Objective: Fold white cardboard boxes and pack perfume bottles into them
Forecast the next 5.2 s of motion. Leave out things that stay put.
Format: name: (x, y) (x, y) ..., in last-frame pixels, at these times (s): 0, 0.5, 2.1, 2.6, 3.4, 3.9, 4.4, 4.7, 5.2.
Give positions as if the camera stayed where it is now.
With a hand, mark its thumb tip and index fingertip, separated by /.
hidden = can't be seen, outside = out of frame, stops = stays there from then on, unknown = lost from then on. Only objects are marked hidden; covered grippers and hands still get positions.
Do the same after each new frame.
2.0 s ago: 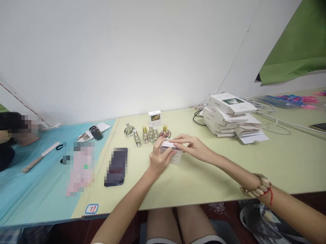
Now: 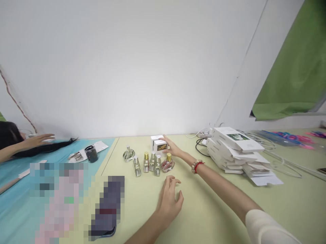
white cardboard insert: hidden hidden hidden (253, 156) (270, 153) (175, 173) (166, 170) (171, 176) (173, 183)
left hand: (179, 193)/(182, 184) (176, 191)/(181, 185) (175, 188)/(179, 184) (179, 193)/(183, 188) (181, 193)/(185, 191) unknown
right hand: (162, 151)/(160, 139) (191, 137)/(194, 122) (269, 160)/(285, 155) (261, 168)/(267, 164) (292, 175)/(294, 174) (176, 198)/(169, 202) (171, 203)/(169, 198) (173, 182)/(184, 158) (175, 179)/(177, 165)

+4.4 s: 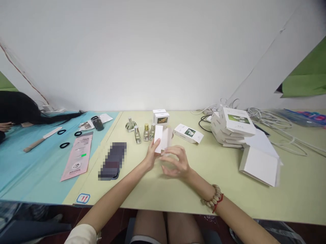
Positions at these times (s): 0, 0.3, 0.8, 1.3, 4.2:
white box with dark green picture: (189, 134) (189, 134) (189, 134) (189, 134) (189, 144)
white cardboard insert: (163, 139) (167, 144) (168, 149) (169, 151) (227, 135)
left hand: (159, 139)/(163, 138) (159, 140)/(169, 143) (166, 144)/(164, 137) (160, 141)/(166, 141) (202, 163)/(201, 148)
right hand: (163, 163)/(161, 158) (168, 148)/(182, 130) (170, 146)/(174, 135) (176, 143)/(175, 134) (210, 136)/(213, 131)

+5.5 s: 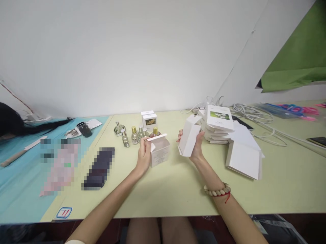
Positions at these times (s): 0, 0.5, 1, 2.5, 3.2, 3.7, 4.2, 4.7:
white box with dark green picture: (160, 150) (159, 152) (161, 152) (163, 153) (164, 155) (166, 155) (163, 155) (163, 152)
white cardboard insert: (189, 137) (175, 135) (170, 133) (174, 136) (172, 139) (176, 143) (175, 144) (163, 144)
left hand: (150, 141)/(151, 141) (150, 139)/(154, 138) (151, 140)/(155, 141) (162, 152)/(153, 139) (161, 151)/(157, 140) (164, 154)/(165, 147) (170, 161)/(165, 146) (161, 154)/(154, 142)
right hand: (203, 131)/(184, 130) (186, 132)/(178, 127) (174, 139)/(179, 130) (176, 142)/(174, 136) (172, 143)/(173, 128) (168, 148)/(192, 130) (164, 149)/(182, 136) (170, 142)/(170, 141)

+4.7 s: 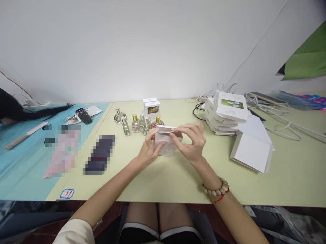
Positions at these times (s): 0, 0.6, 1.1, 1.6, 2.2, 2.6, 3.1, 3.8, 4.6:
white box with dark green picture: (166, 142) (168, 141) (159, 141) (144, 143) (176, 165) (179, 165) (169, 167) (160, 145) (161, 139)
round glass perfume bottle with silver cap: (120, 117) (120, 117) (120, 117) (120, 117) (120, 117) (120, 117) (116, 121) (154, 136) (160, 130)
left hand: (163, 144)/(156, 131) (162, 144)/(158, 137) (150, 130)/(155, 133) (147, 126)/(159, 134) (168, 160)/(164, 163) (171, 163)/(165, 163) (175, 157)/(170, 153) (163, 142)/(156, 129) (160, 140)/(158, 130)
right hand: (174, 131)/(175, 131) (173, 132)/(173, 128) (182, 129)/(181, 122) (176, 129)/(173, 125) (156, 119)/(154, 115) (115, 113)/(108, 106) (109, 120)/(109, 117) (157, 144)/(152, 128) (160, 133)/(159, 125)

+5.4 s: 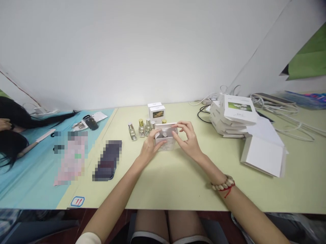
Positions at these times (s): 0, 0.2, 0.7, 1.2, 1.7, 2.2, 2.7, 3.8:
left hand: (164, 142)/(159, 129) (161, 139)/(163, 134) (162, 140)/(162, 136) (160, 139)/(160, 132) (160, 137)/(160, 128) (160, 135)/(162, 126) (163, 137)/(166, 134) (174, 151)/(165, 133)
right hand: (175, 133)/(172, 127) (176, 132)/(173, 130) (177, 134)/(170, 131) (173, 136)/(169, 129) (174, 135)/(169, 127) (172, 139)/(165, 133) (174, 133)/(171, 128) (174, 139)/(167, 139)

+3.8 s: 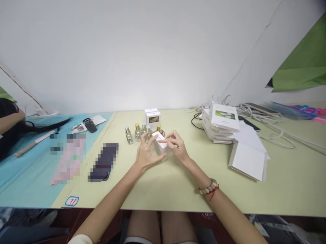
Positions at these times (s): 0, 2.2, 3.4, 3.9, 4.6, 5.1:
white box with dark green picture: (160, 144) (137, 117) stops
white box with light green picture: (225, 117) (221, 111) (157, 143) (155, 143) stops
white cardboard insert: (248, 161) (248, 161) hidden (232, 179) (173, 162) (175, 165)
left hand: (166, 154)/(158, 137) (204, 109)/(212, 104) (158, 148)/(150, 135) (162, 155)/(158, 150) (166, 152)/(171, 150) (163, 151)/(174, 154)
right hand: (166, 142)/(159, 142) (176, 135)/(175, 135) unknown

